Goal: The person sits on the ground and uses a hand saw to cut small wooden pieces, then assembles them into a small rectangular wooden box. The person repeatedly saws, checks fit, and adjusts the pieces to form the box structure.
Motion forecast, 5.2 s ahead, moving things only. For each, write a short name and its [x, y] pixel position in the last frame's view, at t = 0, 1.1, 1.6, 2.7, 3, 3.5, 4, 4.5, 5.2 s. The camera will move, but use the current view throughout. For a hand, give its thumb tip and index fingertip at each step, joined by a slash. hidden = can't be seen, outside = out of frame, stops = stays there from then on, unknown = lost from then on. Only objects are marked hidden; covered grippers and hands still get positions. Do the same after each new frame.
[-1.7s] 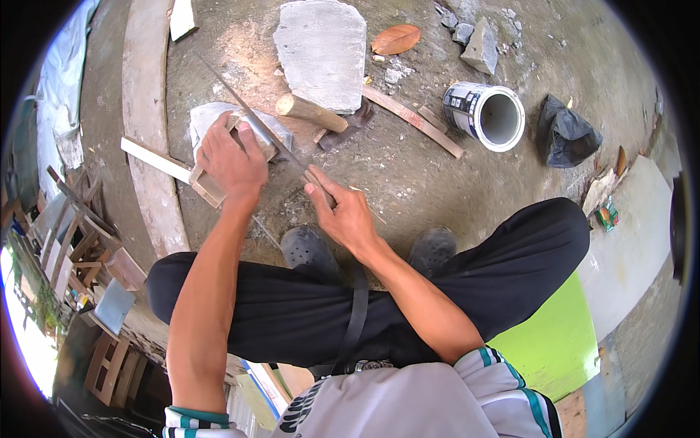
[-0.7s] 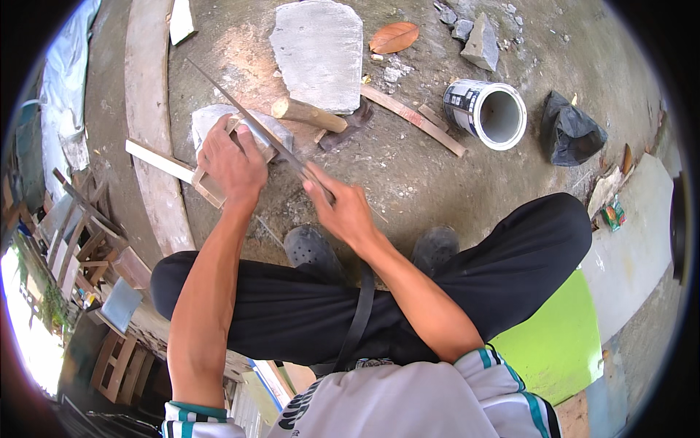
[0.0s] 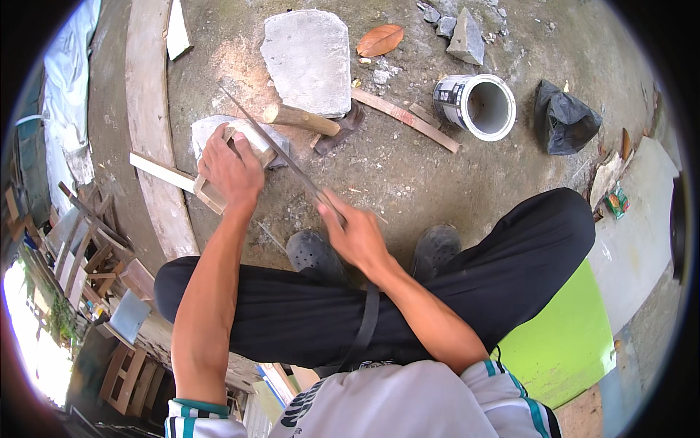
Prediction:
hand saw with wooden handle: [295, 170] [319, 170] [344, 191] [337, 183] [336, 180] [337, 179] [339, 183] [382, 184] [431, 209]
small rectangular wooden box: [224, 171] [219, 163] [214, 153] [239, 157] [233, 156] [222, 155] [239, 165] [232, 152] [232, 159]
left hand: [240, 136]/[223, 124] [304, 161]/[272, 137] [271, 137]/[261, 136] [267, 111]/[248, 103] [277, 127]/[244, 97] [271, 119]/[260, 104] [273, 141]/[263, 117] [290, 120]/[282, 120] [342, 167]/[339, 163]
right hand: [318, 205]/[322, 187] [341, 192]/[347, 176] [352, 201]/[359, 181] [357, 209]/[365, 189] [353, 206]/[362, 187] [358, 206]/[366, 188] [356, 209]/[364, 192] [411, 210]/[424, 190] [448, 141]/[456, 124]

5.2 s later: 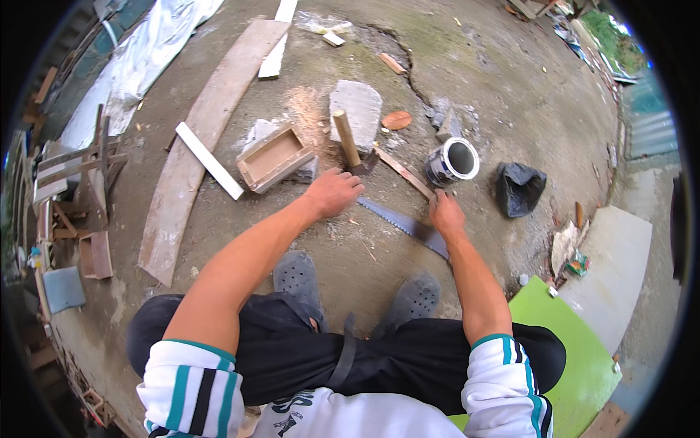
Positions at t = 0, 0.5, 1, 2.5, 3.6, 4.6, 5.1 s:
small rectangular wooden box: [275, 157] [280, 152] [291, 152] [298, 156] [293, 146] [295, 160] [295, 160]
thin brown wooden strip: [405, 173] [408, 161] [395, 74] [451, 95] [472, 100] [333, 108] [324, 121]
claw hammer with wooden handle: [349, 145] [349, 145] [349, 145] [420, 125] [428, 114] [407, 148] [407, 148]
left hand: [352, 196]/[351, 193] [296, 170]/[286, 161] [329, 142]/[314, 121] [288, 112]/[282, 116] [351, 163]/[327, 126] [363, 120]/[355, 107] [335, 121]/[324, 119]
right hand: [431, 205]/[438, 194] [418, 193]/[429, 190] [376, 105]/[398, 117] [441, 118]/[447, 132] [444, 117]/[445, 121] [375, 123]/[372, 113] [366, 93]/[362, 94]

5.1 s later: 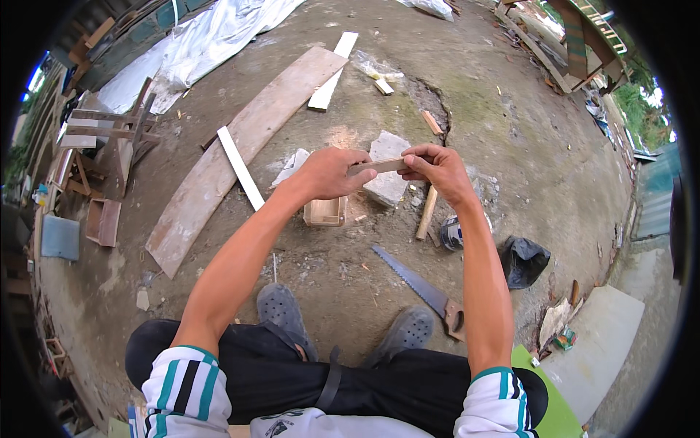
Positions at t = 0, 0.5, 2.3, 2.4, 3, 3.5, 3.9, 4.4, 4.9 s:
small rectangular wooden box: [326, 201] [326, 201] [326, 201] [326, 201] [326, 201] [334, 193] [409, 165] [387, 153] [386, 152]
thin brown wooden strip: [361, 169] [329, 185] [346, 184] [345, 186] [307, 175] hidden hidden hidden hidden
small whitish concrete block: [291, 170] [291, 170] [291, 170] [291, 170] [291, 170] [291, 170] [291, 170] [306, 182] [309, 185]
left hand: [374, 175]/[363, 169] [397, 178]/[381, 190] [416, 117]/[403, 145] [413, 115]/[401, 145] [385, 141]/[364, 148] [331, 146]/[320, 149] [341, 167]/[332, 171] [316, 187]/[298, 176] [307, 181]/[280, 173]
right hand: [407, 156]/[402, 154] [392, 169]/[394, 171] [421, 119]/[418, 132] [421, 119]/[416, 133] [413, 127]/[402, 138] [348, 203]/[359, 204] [418, 180]/[425, 187] [410, 154]/[418, 157] [364, 206]/[364, 213]

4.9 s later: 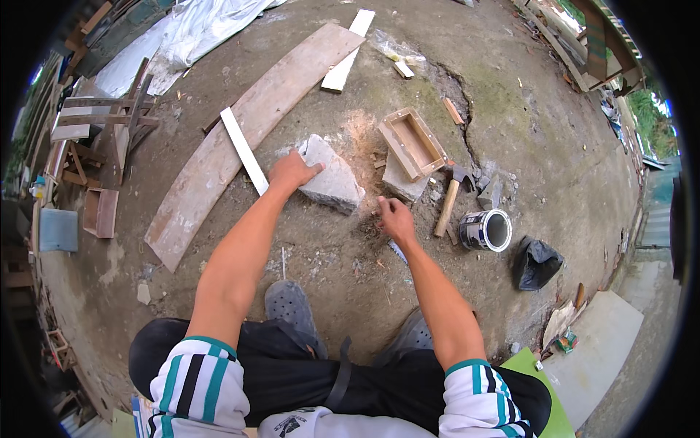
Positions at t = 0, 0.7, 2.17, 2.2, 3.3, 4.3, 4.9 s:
hand saw with wooden handle: [400, 253] [400, 253] [406, 232] [404, 230] [433, 249] hidden [431, 248]
small rectangular wooden box: [413, 143] [413, 143] [413, 143] [413, 143] [410, 155] [365, 192] [366, 196]
small whitish concrete block: [328, 175] [322, 191] stops
left hand: [324, 168]/[294, 158] [346, 167]/[333, 164] [356, 187]/[352, 172] [357, 186]/[352, 172] [393, 142]/[382, 101] [353, 170]/[336, 139] [355, 156]/[352, 142]
right hand: [384, 197]/[383, 204] [442, 261]/[453, 263] [407, 260]/[427, 254] [406, 260]/[424, 254] [452, 276]/[459, 264] [389, 172]/[398, 146] [389, 172]/[396, 147]

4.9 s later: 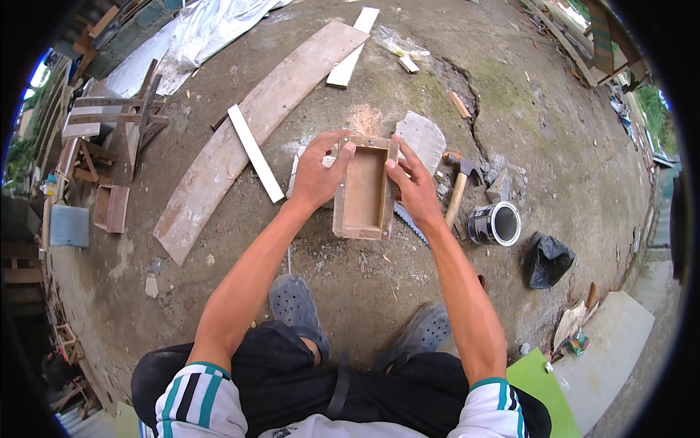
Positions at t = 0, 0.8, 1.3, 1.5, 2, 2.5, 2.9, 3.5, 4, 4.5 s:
hand saw with wooden handle: [413, 224] [413, 224] [413, 224] [413, 224] [413, 224] [413, 224] [413, 224] [413, 224] [413, 224] [425, 242]
small rectangular wooden box: [365, 187] [370, 192] [372, 188] [381, 180] [388, 173] [388, 174] [375, 170] [423, 146] stops
thin brown wooden strip: hidden hidden [286, 216] [286, 216] [286, 216] [286, 216] [286, 216] [318, 196] [310, 188] [304, 190]
left hand: [353, 147]/[350, 134] [357, 153]/[353, 142] [358, 146]/[348, 132] [369, 142]/[356, 125] [380, 155]/[365, 121] [379, 162]/[369, 128] [348, 142]/[346, 126] [339, 188]/[332, 170] [346, 188]/[346, 172] [356, 185]/[355, 173]
right hand: [388, 162]/[395, 138] [390, 155]/[400, 151] [396, 153]/[401, 140] [408, 152]/[411, 130] [418, 155]/[421, 126] [422, 159]/[418, 132] [391, 176]/[397, 167] [434, 154]/[439, 161] [452, 230]/[460, 234] [467, 286]/[481, 276]

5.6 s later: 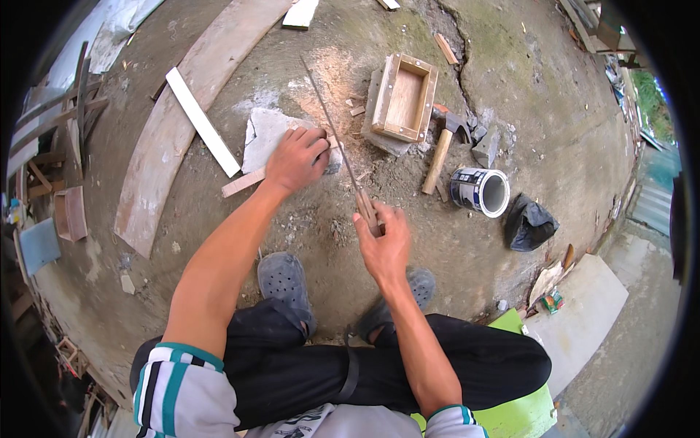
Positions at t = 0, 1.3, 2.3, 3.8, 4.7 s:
hand saw with wooden handle: [352, 175] [359, 177] [364, 171] [345, 153] [363, 141]
thin brown wooden strip: [279, 168] [287, 166] [293, 166] [279, 163] [287, 156]
right hand: [356, 216]/[373, 202] [356, 230]/[365, 215] [357, 218]/[363, 207] [360, 203]/[366, 199] [360, 196]/[367, 192]

